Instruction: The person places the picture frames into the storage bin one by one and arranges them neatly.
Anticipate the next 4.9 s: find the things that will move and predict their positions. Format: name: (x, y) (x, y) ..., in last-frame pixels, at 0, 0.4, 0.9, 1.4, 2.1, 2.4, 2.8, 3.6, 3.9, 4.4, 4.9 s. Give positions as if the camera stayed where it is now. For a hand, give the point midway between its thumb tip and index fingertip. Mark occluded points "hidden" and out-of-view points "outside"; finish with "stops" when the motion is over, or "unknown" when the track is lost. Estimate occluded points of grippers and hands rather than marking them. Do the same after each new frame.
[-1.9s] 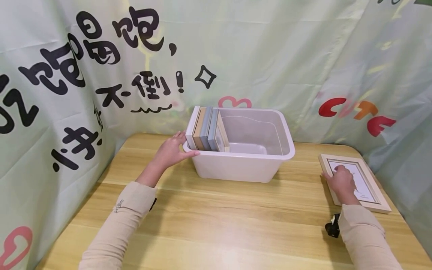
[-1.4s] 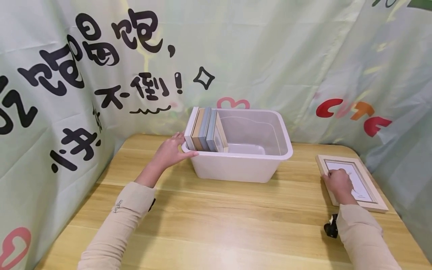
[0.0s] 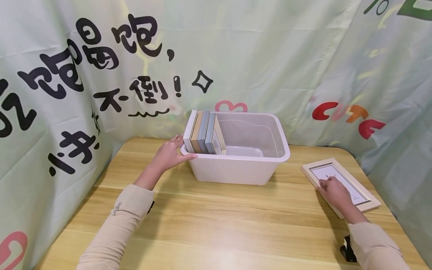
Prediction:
light wooden picture frame: (340, 186) (339, 188) (338, 190) (337, 192) (337, 191) (337, 191) (338, 191) (341, 192) (345, 192) (350, 188) (355, 180)
right hand: (324, 187) (324, 190) (325, 195) (322, 195) (311, 186) (310, 185) (312, 186) (313, 171) (319, 168) (334, 167) (345, 153)

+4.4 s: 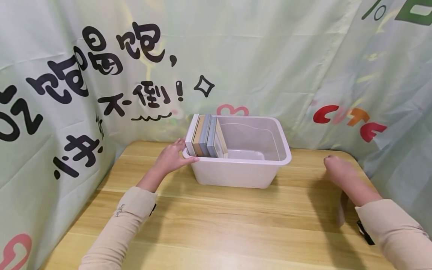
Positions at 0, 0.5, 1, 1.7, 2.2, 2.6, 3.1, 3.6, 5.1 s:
light wooden picture frame: (352, 191) (356, 183) (343, 172) (340, 142) (335, 115) (316, 105) (284, 109) (264, 128) (233, 137)
right hand: (336, 169) (346, 156) (355, 143) (365, 119) (367, 99) (350, 94) (308, 99) (280, 117) (234, 138)

